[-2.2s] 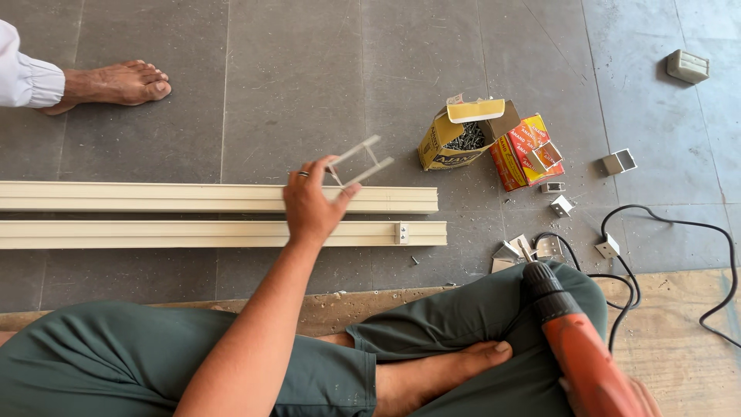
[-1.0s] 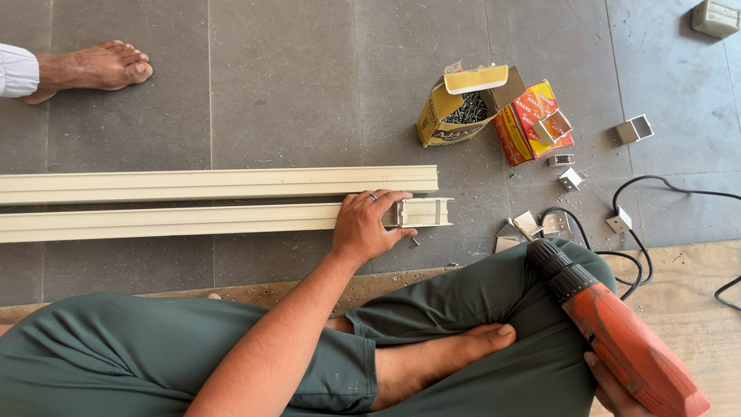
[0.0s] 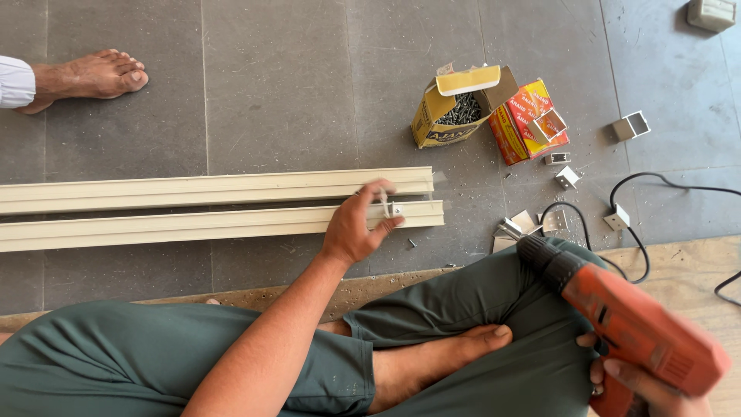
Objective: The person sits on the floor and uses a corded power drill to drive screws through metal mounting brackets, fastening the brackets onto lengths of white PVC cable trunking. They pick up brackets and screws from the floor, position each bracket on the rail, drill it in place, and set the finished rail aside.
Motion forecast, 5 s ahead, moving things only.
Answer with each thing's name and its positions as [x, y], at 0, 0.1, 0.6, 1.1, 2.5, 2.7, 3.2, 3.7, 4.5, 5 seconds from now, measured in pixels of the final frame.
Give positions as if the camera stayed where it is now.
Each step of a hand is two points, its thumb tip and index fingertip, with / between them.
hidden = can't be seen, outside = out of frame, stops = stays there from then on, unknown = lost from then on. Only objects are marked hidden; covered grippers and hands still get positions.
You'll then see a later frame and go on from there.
orange corded power drill: [631, 319] [625, 305] [508, 256] [502, 252] [450, 211] [449, 206] [472, 204] [462, 204] [444, 186] [460, 192]
H-shaped metal profile offcut: [410, 192] [397, 180] [323, 145] stops
left hand: [405, 220]/[390, 182] [392, 204]/[372, 170] [368, 199]/[339, 159] [400, 234]/[394, 204] [401, 229]/[394, 201] [401, 230]/[394, 201] [400, 233]/[393, 203] [399, 232]/[394, 203] [403, 234]/[397, 201] [406, 231]/[399, 198]
right hand: [606, 366]/[617, 318] [607, 356]/[614, 305] [512, 304]/[507, 274] [503, 298]/[501, 270] [481, 251]/[506, 236] [477, 250]/[503, 240] [483, 250]/[510, 258] [475, 246]/[497, 250] [458, 239]/[470, 236] [463, 240]/[477, 241]

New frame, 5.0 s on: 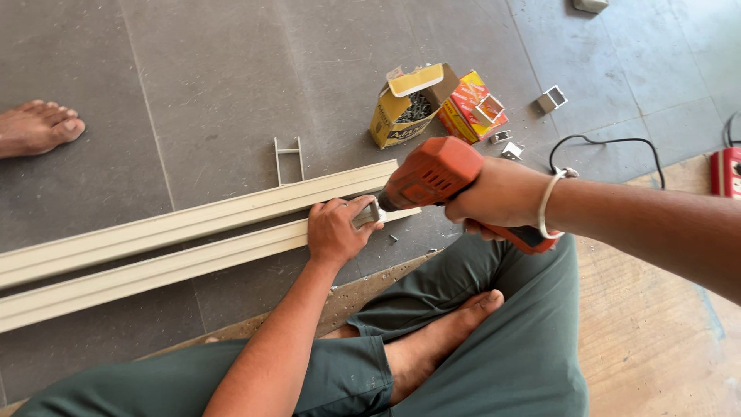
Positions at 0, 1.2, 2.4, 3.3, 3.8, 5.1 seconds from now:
orange corded power drill: [434, 176] [531, 252] [513, 295] stops
small metal mounting bracket: [369, 213] [376, 204] [483, 207] [445, 162] [437, 169] [406, 193]
small metal screw: hidden hidden hidden [454, 164] [445, 173] [383, 162]
left hand: [385, 227]/[371, 198] [381, 217]/[367, 193] [460, 208]/[478, 184] [446, 180]/[429, 153] [438, 186]/[426, 157] [403, 181]/[401, 179]
right hand: [445, 218]/[456, 217] [547, 292]/[548, 219] [478, 163]/[446, 180] [454, 146]/[432, 139] [445, 157]/[427, 140] [415, 172]/[411, 170]

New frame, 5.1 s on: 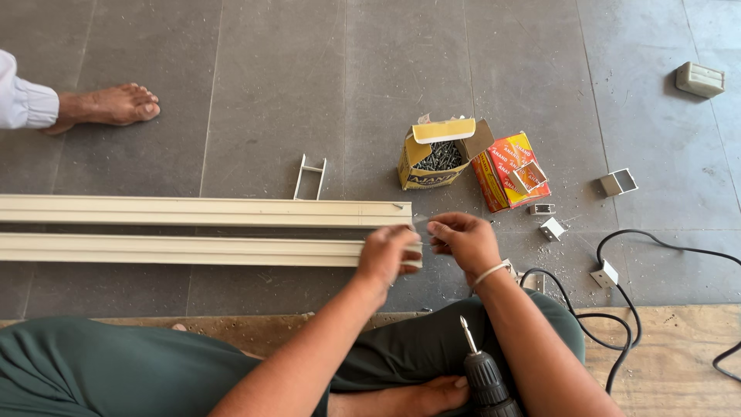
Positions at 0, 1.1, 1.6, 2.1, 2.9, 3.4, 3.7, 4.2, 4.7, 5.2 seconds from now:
H-shaped metal profile offcut: [309, 178] [309, 178] [309, 178] [309, 178] [309, 178] [309, 178] [311, 173] [389, 248] [390, 255] [393, 253]
small metal mounting bracket: [412, 246] [398, 248] [387, 251] [382, 252] [383, 253] [377, 255] stops
left hand: [412, 232]/[415, 229] [369, 269]/[365, 234] [371, 271]/[363, 232] [373, 271]/[365, 233] [369, 273]/[363, 233] [364, 260]/[351, 227] [318, 187]/[290, 173] [383, 274]/[387, 221] [383, 292]/[371, 230] [381, 276]/[373, 235]
right hand: [435, 226]/[432, 222] [398, 248]/[400, 239] [386, 268]/[383, 241] [381, 268]/[381, 239] [385, 272]/[379, 236] [419, 239]/[419, 205] [431, 218]/[437, 193] [403, 271]/[400, 224] [402, 277]/[396, 238] [403, 277]/[399, 237]

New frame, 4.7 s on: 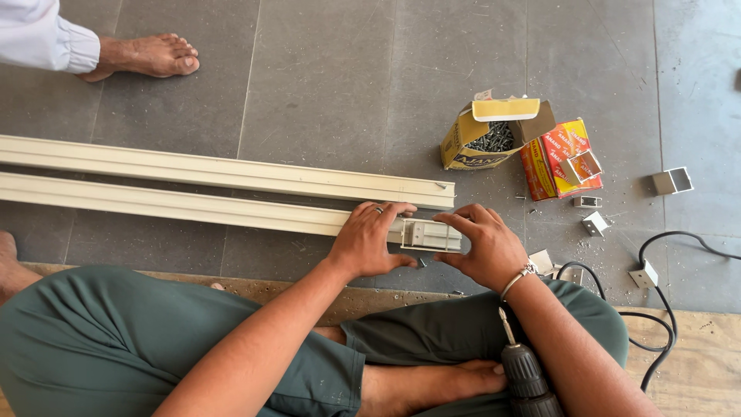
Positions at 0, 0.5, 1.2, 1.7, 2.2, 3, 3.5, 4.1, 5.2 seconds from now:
left hand: [417, 271]/[410, 208] [416, 255]/[412, 214] [409, 248]/[409, 213] [408, 248]/[411, 216] [405, 252]/[408, 218] [407, 250]/[411, 218] [412, 249]/[413, 216] [412, 247]/[413, 215] [427, 259]/[419, 207]
right hand: [440, 259]/[437, 218] [440, 258]/[439, 218] [428, 254]/[429, 215] [465, 262]/[464, 222] [468, 256]/[468, 223] [471, 253]/[471, 225] [467, 262]/[468, 226] [481, 249]/[470, 213] [439, 256]/[434, 213]

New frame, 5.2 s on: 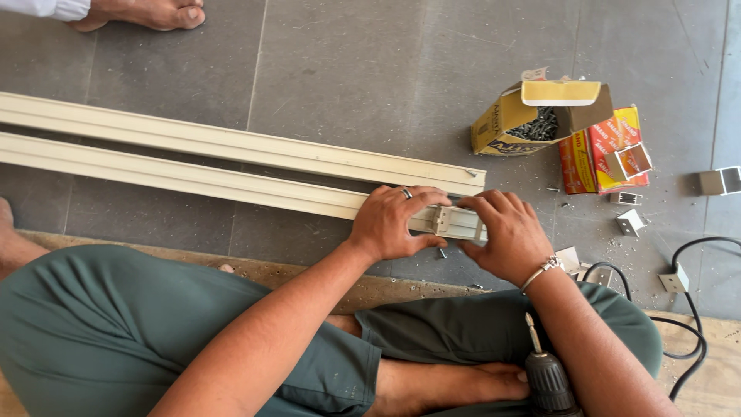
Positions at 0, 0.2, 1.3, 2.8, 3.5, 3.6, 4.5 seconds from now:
orange corded power drill: [551, 388] [551, 388] [551, 388] [551, 388] [551, 388] [563, 410] [629, 341]
H-shaped metal profile offcut: [462, 224] [473, 221] [537, 221] stops
small metal screw: [471, 174] [471, 174] [473, 176] [530, 308] [527, 305] [529, 307] [485, 220]
left hand: [449, 250]/[444, 194] [443, 253]/[438, 185] [438, 242]/[438, 206] stops
right hand: [462, 247]/[460, 201] [477, 239]/[482, 197] [466, 173]/[473, 171] [540, 307]/[526, 300] [625, 365]/[623, 329] [628, 389]/[629, 348] [632, 361]/[626, 309]

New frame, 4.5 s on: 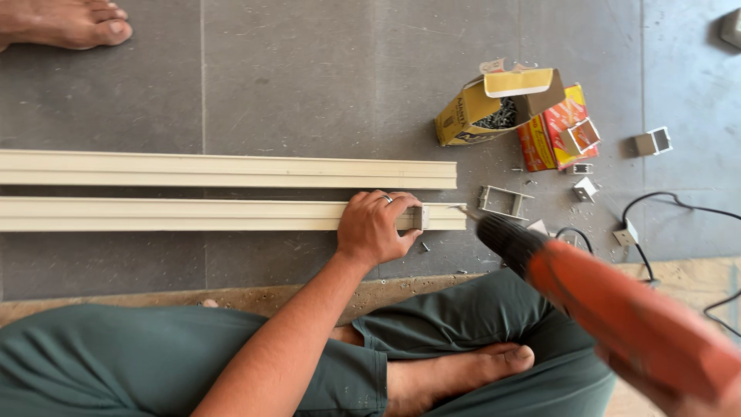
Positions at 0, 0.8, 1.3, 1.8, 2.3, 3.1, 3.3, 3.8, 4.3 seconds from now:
orange corded power drill: [614, 307] [577, 280] [578, 323] [592, 334] [600, 368] [591, 367] [589, 365] [584, 354] [565, 328]
small metal screw: [425, 247] [425, 247] [425, 247] hidden hidden [476, 223] [477, 222] [497, 197] [502, 187]
left hand: [417, 233]/[414, 206] [418, 233]/[415, 206] [417, 235]/[415, 193] [398, 252]/[412, 240] [462, 245]/[462, 242] [475, 213]/[483, 224] [480, 214]/[487, 222] [495, 255]/[497, 245] [418, 241]/[413, 186]
right hand: [609, 318]/[596, 271] [584, 323]/[585, 277] [572, 357]/[598, 317] [572, 336]/[596, 308] [577, 361]/[598, 328] [575, 368]/[589, 324] [573, 370]/[587, 327] [582, 353]/[590, 326] [582, 343]/[587, 308]

